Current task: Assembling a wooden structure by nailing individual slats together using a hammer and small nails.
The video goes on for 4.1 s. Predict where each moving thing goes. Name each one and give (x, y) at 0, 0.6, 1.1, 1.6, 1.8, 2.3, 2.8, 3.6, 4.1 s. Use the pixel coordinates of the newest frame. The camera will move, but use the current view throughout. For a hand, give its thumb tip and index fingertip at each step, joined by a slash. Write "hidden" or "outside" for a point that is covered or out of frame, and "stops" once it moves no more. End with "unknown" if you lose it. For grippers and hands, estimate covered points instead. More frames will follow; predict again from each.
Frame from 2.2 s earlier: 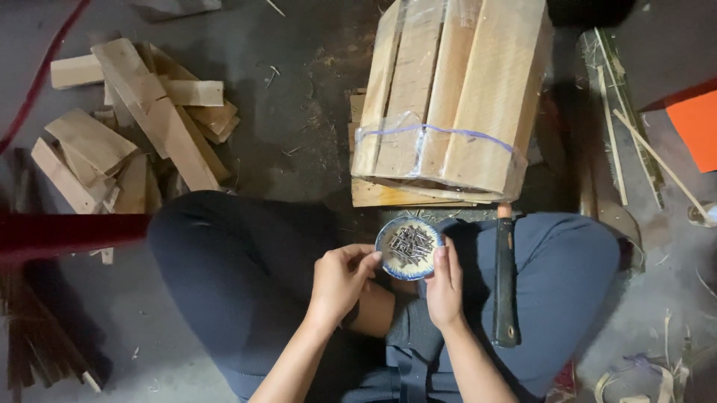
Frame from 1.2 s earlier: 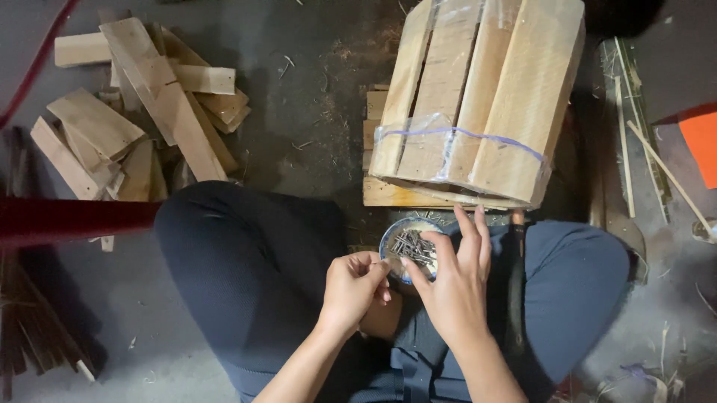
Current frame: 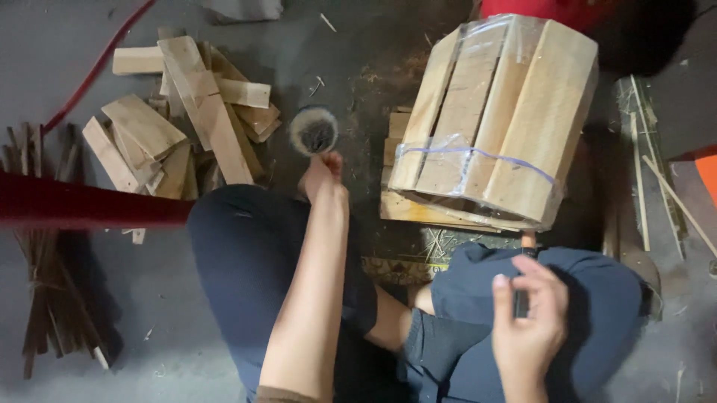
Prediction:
small blue-rimmed bowl of nails: (314, 131) (306, 146) stops
claw hammer with black grip: (522, 298) (522, 298) (522, 298) (522, 298) (522, 298) (519, 296) (585, 340) (466, 338) (462, 338)
left hand: (317, 155)/(328, 156) (354, 178)/(356, 188) (405, 246)/(408, 246) (402, 255)/(402, 246) (395, 255)/(401, 252) (418, 262)/(421, 256) (413, 250)/(421, 244) (420, 229)/(415, 229) (437, 214)/(436, 213)
right hand: (505, 278)/(511, 286) (509, 250)/(579, 221) (448, 242)/(446, 215) (446, 230)/(435, 210) (452, 252)/(444, 233) (518, 227)/(516, 213) (573, 303)/(573, 317) (440, 319)/(442, 325) (439, 317)/(440, 323)

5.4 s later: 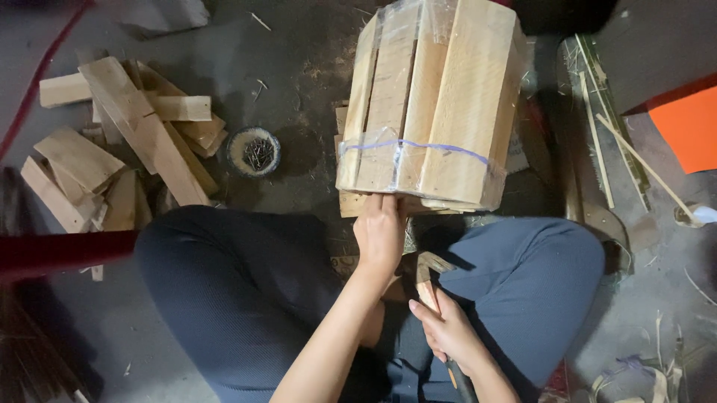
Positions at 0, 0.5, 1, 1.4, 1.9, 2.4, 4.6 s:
claw hammer with black grip: (438, 321) (436, 319) (435, 316) (436, 315) (435, 315) (418, 306) (408, 318)
left hand: (401, 199)/(392, 199) (381, 207)/(382, 213) (372, 214)/(373, 217) (381, 220)/(377, 216) (383, 217)/(383, 220) (353, 207)/(354, 210) (371, 217)/(370, 218)
right hand: (411, 303)/(415, 307) (412, 303)/(414, 306) (413, 301)/(420, 309) (412, 300)/(413, 305) (413, 300)/(415, 306) (398, 288)/(404, 274) (591, 329)/(692, 320)

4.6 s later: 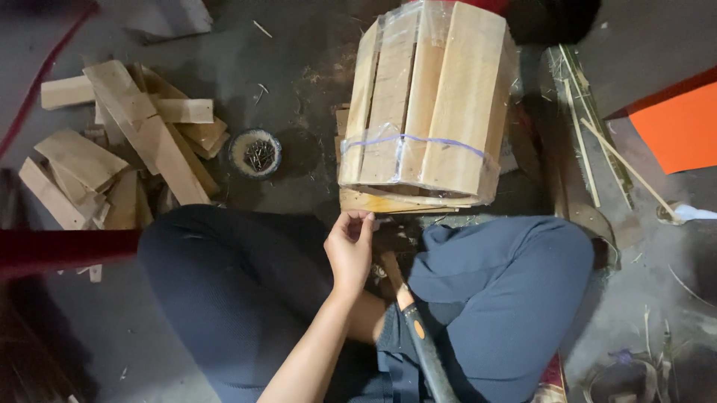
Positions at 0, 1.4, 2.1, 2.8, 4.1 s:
claw hammer with black grip: (411, 315) (411, 315) (415, 326) (420, 338) (417, 331)
left hand: (371, 217)/(370, 218) (386, 233)/(379, 234) (394, 235)/(391, 229) (385, 209)/(386, 209) (395, 200)/(395, 199)
right hand: (583, 298)/(670, 282) (180, 315)/(147, 292) (284, 197)/(310, 137) (398, 293)/(404, 276) (393, 283)/(392, 263)

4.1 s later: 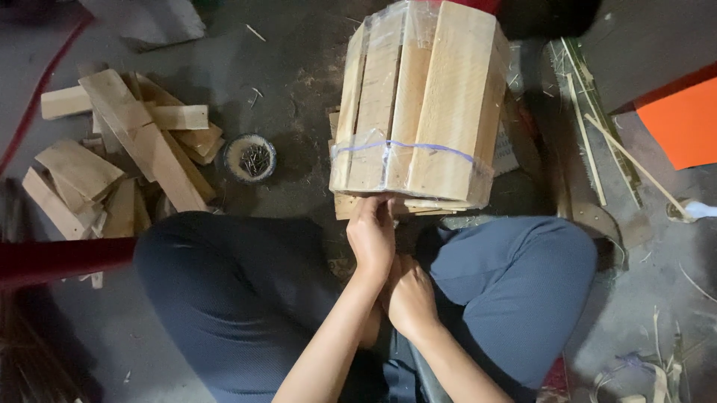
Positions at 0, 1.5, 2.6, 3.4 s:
left hand: (388, 201)/(388, 200) (381, 209)/(383, 214) (386, 201)/(389, 203) (390, 201)/(390, 202)

